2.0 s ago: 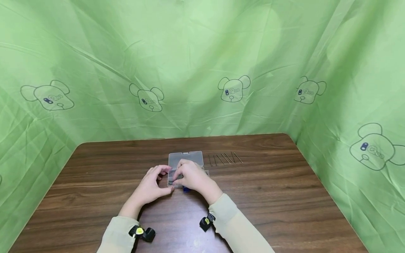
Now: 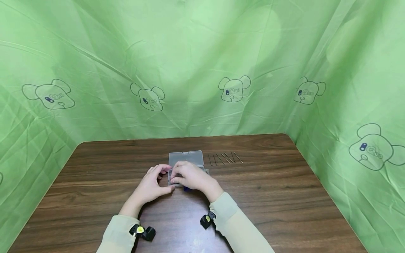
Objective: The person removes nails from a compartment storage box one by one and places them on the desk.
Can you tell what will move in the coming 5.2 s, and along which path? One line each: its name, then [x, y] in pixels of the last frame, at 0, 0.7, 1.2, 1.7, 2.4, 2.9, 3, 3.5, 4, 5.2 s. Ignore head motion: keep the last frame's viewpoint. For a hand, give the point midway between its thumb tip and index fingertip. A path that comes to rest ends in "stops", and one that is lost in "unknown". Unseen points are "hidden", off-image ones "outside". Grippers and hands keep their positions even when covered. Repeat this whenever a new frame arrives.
thin metal nail: hidden [184, 163] [223, 147] [243, 151] [243, 156] [243, 157] [243, 157] [243, 156] hidden [243, 157]
right hand: [170, 182] [178, 163] [217, 145] [240, 150] [242, 155] [242, 155] [242, 155] [242, 155] [227, 147] [173, 182]

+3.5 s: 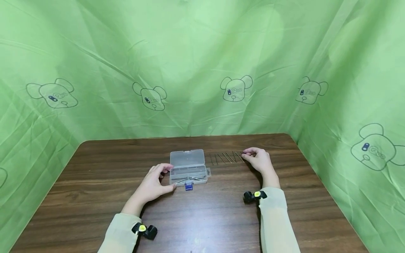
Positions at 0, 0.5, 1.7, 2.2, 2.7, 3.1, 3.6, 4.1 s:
thin metal nail: hidden hidden hidden hidden hidden hidden [179, 179] [181, 167]
right hand: [243, 154] [228, 146] [175, 181] [174, 183] [175, 183] [174, 184] [174, 181] [176, 169]

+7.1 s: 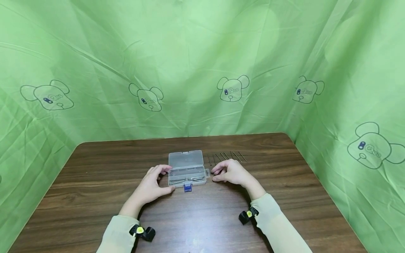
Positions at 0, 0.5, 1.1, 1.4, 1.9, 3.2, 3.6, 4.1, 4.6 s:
thin metal nail: hidden hidden hidden hidden hidden hidden [177, 180] [177, 172] [189, 163]
right hand: [212, 178] [205, 171] [176, 175] [174, 181] [172, 184] [173, 183] [173, 182] [173, 174] [185, 164]

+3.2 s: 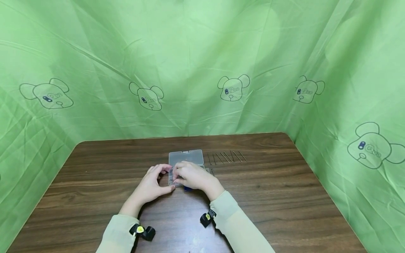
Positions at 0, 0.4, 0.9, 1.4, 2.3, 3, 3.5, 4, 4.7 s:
thin metal nail: hidden [177, 179] [178, 172] [190, 162] [220, 168] [220, 174] stops
right hand: [173, 183] [173, 181] [173, 174] [185, 163] [218, 167] [218, 173] [218, 174] [218, 173] [215, 170]

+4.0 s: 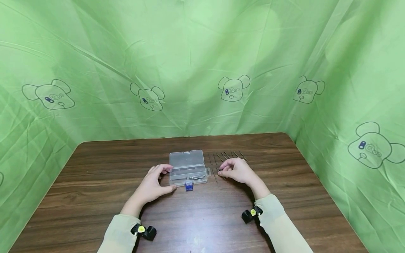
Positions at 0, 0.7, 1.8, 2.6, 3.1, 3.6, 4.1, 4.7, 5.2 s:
right hand: [219, 173] [215, 170] [178, 175] [176, 180] stops

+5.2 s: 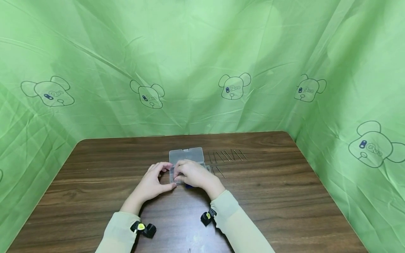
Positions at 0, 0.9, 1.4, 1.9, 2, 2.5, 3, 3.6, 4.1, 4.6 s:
thin metal nail: [178, 179] [179, 167] [189, 164] [211, 160] [216, 161] [226, 166] [227, 170] stops
right hand: [174, 180] [175, 170] [187, 166] [209, 161] [214, 161] [225, 167] [224, 169] stops

